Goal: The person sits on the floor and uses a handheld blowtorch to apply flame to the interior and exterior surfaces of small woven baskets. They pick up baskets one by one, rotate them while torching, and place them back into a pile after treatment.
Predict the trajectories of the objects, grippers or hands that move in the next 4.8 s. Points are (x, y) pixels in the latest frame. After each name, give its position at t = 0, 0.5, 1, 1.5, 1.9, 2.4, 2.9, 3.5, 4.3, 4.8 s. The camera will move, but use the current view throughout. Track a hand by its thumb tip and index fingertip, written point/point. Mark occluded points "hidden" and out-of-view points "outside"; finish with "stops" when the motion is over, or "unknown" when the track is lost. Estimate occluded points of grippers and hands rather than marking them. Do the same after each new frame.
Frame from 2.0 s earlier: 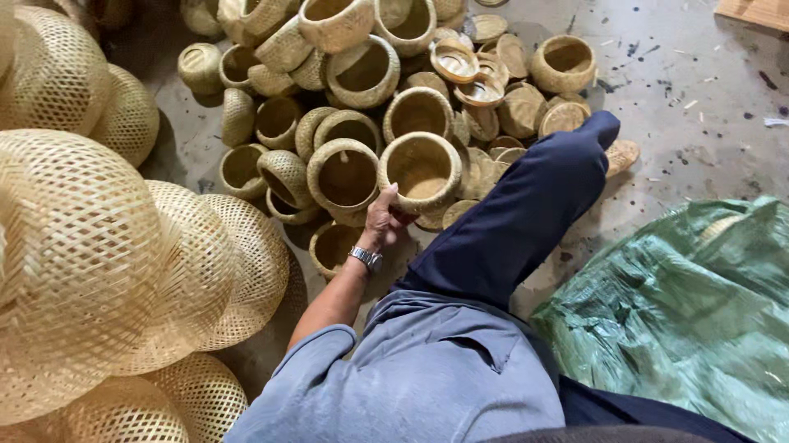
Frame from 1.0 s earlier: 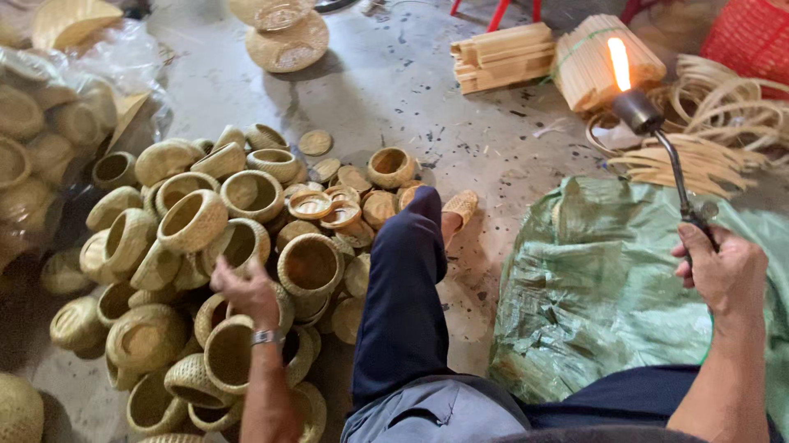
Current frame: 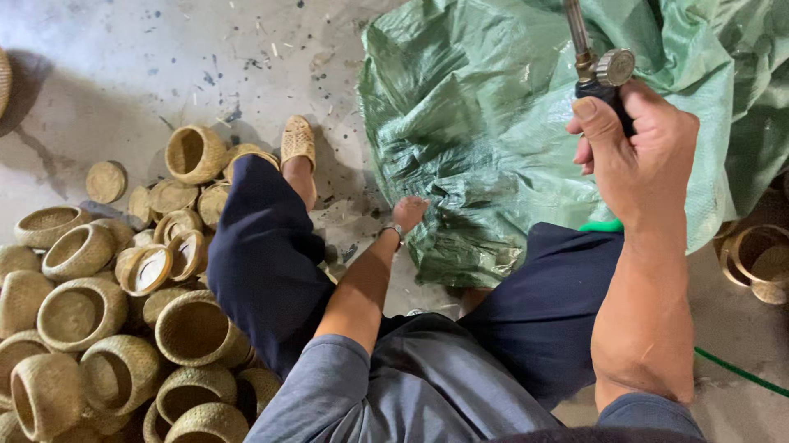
blowtorch with green hose: (587, 64) (576, 66) (586, 24) outside outside (520, 24) (416, 135) (411, 123) (419, 119) (418, 120)
small round woven basket: hidden hidden hidden hidden (387, 142) (362, 130) (237, 79) (210, 72) (241, 98) (266, 99)
green woven plastic sack: (542, 135) (540, 114) (559, 113) (554, 95) (580, 113) stops
left hand: (431, 198)/(424, 198) (465, 196)/(466, 184) (373, 123)/(371, 112) (403, 96)/(403, 87) (414, 165)/(410, 159) (368, 140)/(370, 133) (161, 65)/(191, 82) (121, 85)/(150, 55) (161, 80)/(187, 89) (219, 97)/(226, 88)
right hand: (580, 98)/(578, 122) (568, 95)/(572, 111) (591, 94)/(584, 110) (575, 85)/(572, 101) (582, 88)/(579, 93) (545, 114)/(549, 114) (478, 172)/(483, 181) (466, 171)/(478, 188) (480, 162)/(485, 180) (471, 163)/(483, 181)

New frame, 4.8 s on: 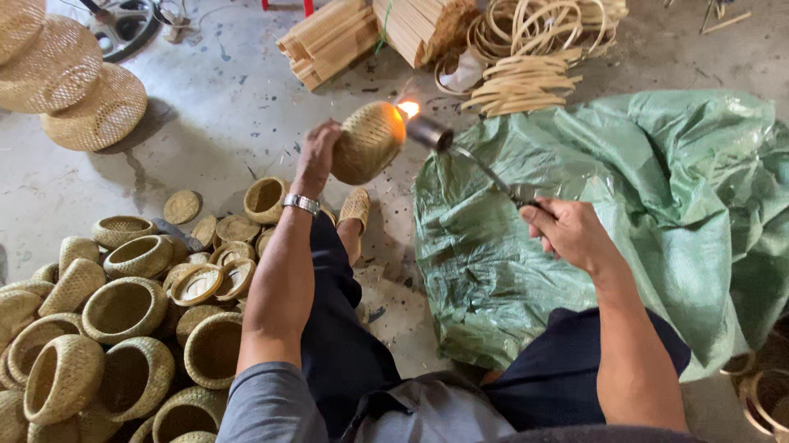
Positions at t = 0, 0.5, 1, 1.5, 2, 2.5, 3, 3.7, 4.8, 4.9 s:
blowtorch with green hose: (488, 172) (485, 176) (482, 170) (477, 182) (499, 170) (497, 175) (498, 173) (480, 165) (493, 150) (497, 145)
small round woven basket: (367, 143) (383, 143) (370, 123) (351, 111) (359, 113) (362, 133) (361, 130) (399, 139) (474, 226) (471, 220)
left hand: (338, 133)/(342, 129) (368, 144)/(377, 137) (353, 125)/(360, 119) (311, 118)/(320, 112) (307, 111)/(320, 98) (319, 118)/(331, 113) (381, 169)/(378, 139) (404, 187)/(415, 177) (445, 202)/(455, 193) (439, 200)/(447, 191)
right hand: (524, 210)/(529, 228) (523, 215)/(523, 224) (517, 212)/(519, 224) (512, 216)/(511, 221) (534, 207)/(534, 226) (534, 207)/(532, 224) (539, 206)/(534, 219) (517, 199)/(517, 208) (505, 207)/(520, 195) (511, 200)/(523, 193)

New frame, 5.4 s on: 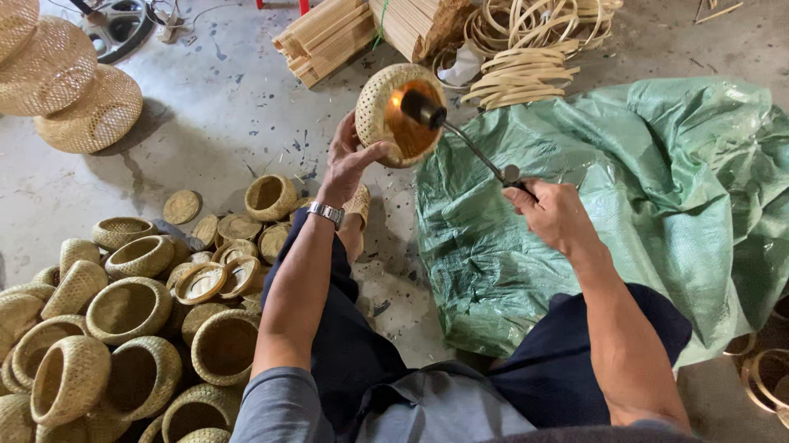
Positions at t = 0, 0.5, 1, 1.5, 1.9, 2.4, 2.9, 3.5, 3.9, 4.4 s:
blowtorch with green hose: (478, 153) (467, 170) (482, 156) (471, 157) (458, 166) (476, 151) (480, 155) (471, 183) (496, 139) (483, 149)
small round woven basket: (401, 114) (384, 97) (365, 84) (384, 117) (394, 125) (386, 127) (383, 137) (388, 136) (372, 119) (368, 114)
left hand: (383, 145)/(363, 107) (393, 155)/(340, 89) (376, 139)/(321, 88) (374, 135)/(340, 108) (372, 133)/(341, 109) (357, 128)/(338, 114) (363, 136)/(335, 116) (376, 145)/(343, 111) (340, 129)/(332, 114) (351, 136)/(330, 106)
right hand: (507, 195)/(513, 206) (500, 200)/(502, 203) (509, 192)/(514, 200) (494, 193)/(504, 192) (493, 198)/(494, 199) (506, 192)/(512, 202) (512, 190)/(514, 201) (500, 205)/(509, 216) (528, 179)/(532, 201) (510, 185)/(515, 200)

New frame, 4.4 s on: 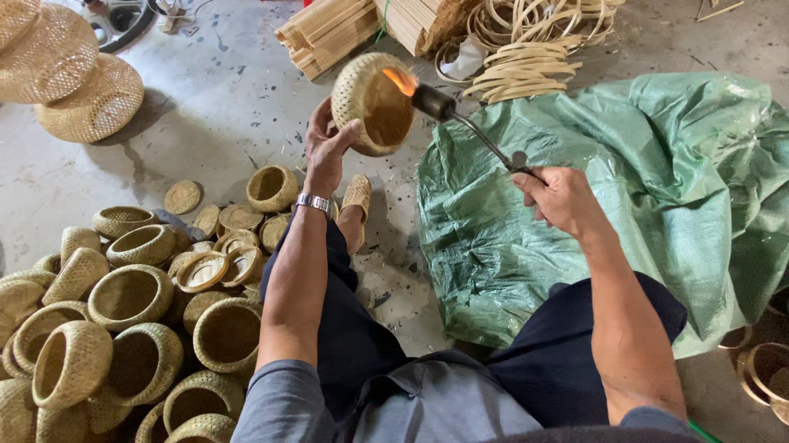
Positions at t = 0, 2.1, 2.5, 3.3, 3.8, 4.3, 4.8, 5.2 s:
blowtorch with green hose: (488, 144) hidden (615, 177) (687, 201) (719, 144) (697, 132) (588, 106) (582, 108)
small round woven basket: (375, 105) (86, 441) (86, 441) (86, 441) hidden hidden hidden hidden
left hand: (357, 126)/(337, 96) (132, 322)/(147, 291) (203, 167)/(230, 141) (328, 92)/(370, 80) (369, 97)/(402, 92) (420, 126)/(433, 126) (479, 143)/(487, 138) (494, 167)/(498, 153)
right hand: (514, 180)/(518, 195) (557, 173)/(559, 195) (610, 161)/(605, 186) (700, 188)/(673, 209) (713, 160)/(706, 172) (689, 142)/(672, 159) (565, 148)/(576, 138) (558, 158)/(567, 152)

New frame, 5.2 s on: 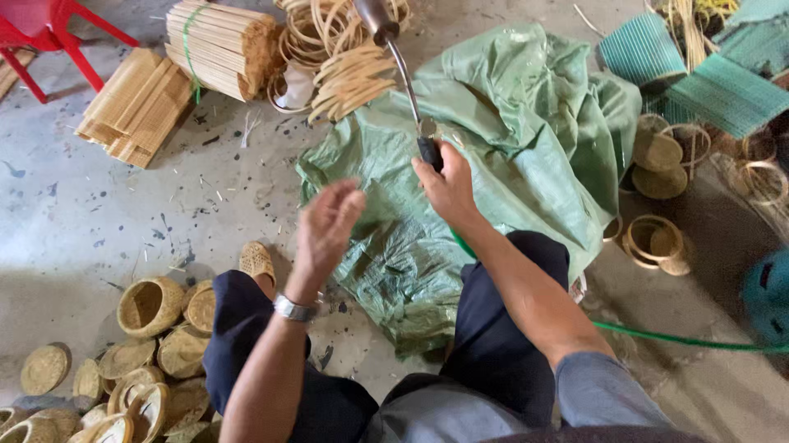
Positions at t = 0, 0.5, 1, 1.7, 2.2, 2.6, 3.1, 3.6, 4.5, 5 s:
blowtorch with green hose: (413, 105) (368, 139) (304, 157) (285, 155) (284, 159) (290, 155) (315, 153) (294, 167) (283, 114) (184, 104)
green woven plastic sack: (481, 166) (481, 166) (481, 166) (475, 170) (475, 164) (474, 179) (473, 176) (462, 160) (462, 146) (426, 138)
left hand: (357, 198)/(356, 180) (402, 194)/(402, 179) (345, 198)/(352, 185) (328, 195)/(330, 185) (332, 188)/(338, 182) (337, 187)/(335, 172) (368, 197)/(363, 181) (346, 211)/(341, 202) (349, 151)/(342, 148) (275, 122)/(272, 121)
right hand: (415, 158)/(420, 149) (386, 201)/(392, 168) (457, 141)/(462, 107) (582, 99)/(604, 90) (519, 95)/(517, 92) (414, 179)/(407, 174) (376, 242)/(372, 219) (558, 115)/(543, 90) unknown

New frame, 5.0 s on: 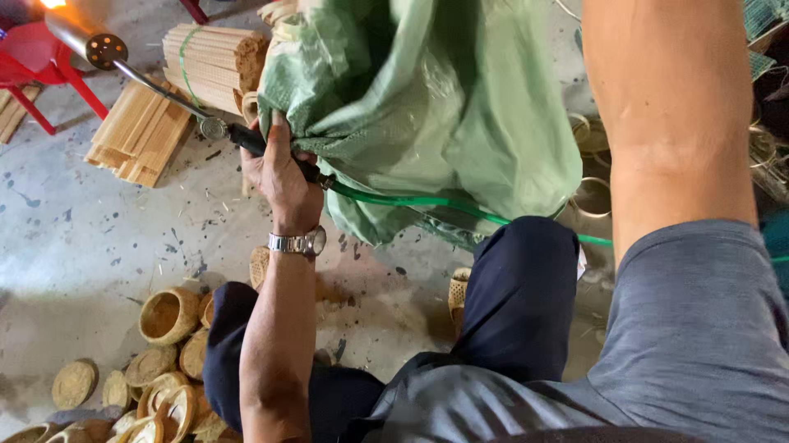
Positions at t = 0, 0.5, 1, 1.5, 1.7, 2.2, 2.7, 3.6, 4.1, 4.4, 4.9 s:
blowtorch with green hose: (185, 107) (196, 124) (329, 125) (193, 205) (187, 212) (201, 205) (187, 213) (193, 198) (387, 168) (416, 141) (478, 82)
green woven plastic sack: (425, 117) (404, 166) (442, 169) (476, 143) (470, 158) (468, 173) (431, 167) (500, 166) (534, 170) stops
small round woven basket: hidden hidden hidden hidden hidden hidden hidden (366, 263) (373, 247) stops
small round woven basket: hidden hidden hidden hidden hidden hidden hidden (339, 225) (344, 212) (347, 204) (347, 204)
small round woven basket: hidden hidden hidden hidden hidden hidden hidden (406, 224) (411, 207) stops
small round woven basket: hidden hidden hidden hidden hidden hidden hidden (446, 238) (448, 222) stops
small round woven basket: hidden hidden hidden hidden hidden hidden hidden (444, 269) (447, 251) stops
small round woven basket: hidden hidden hidden hidden hidden hidden hidden (495, 227) (473, 193) stops
left hand: (273, 116)/(270, 115) (268, 121)/(257, 122) (357, 111)/(349, 120) (216, 186)/(222, 190) (222, 200)/(225, 204) (241, 199)/(243, 203) (232, 206)/(226, 217) (246, 202)/(244, 212) unknown

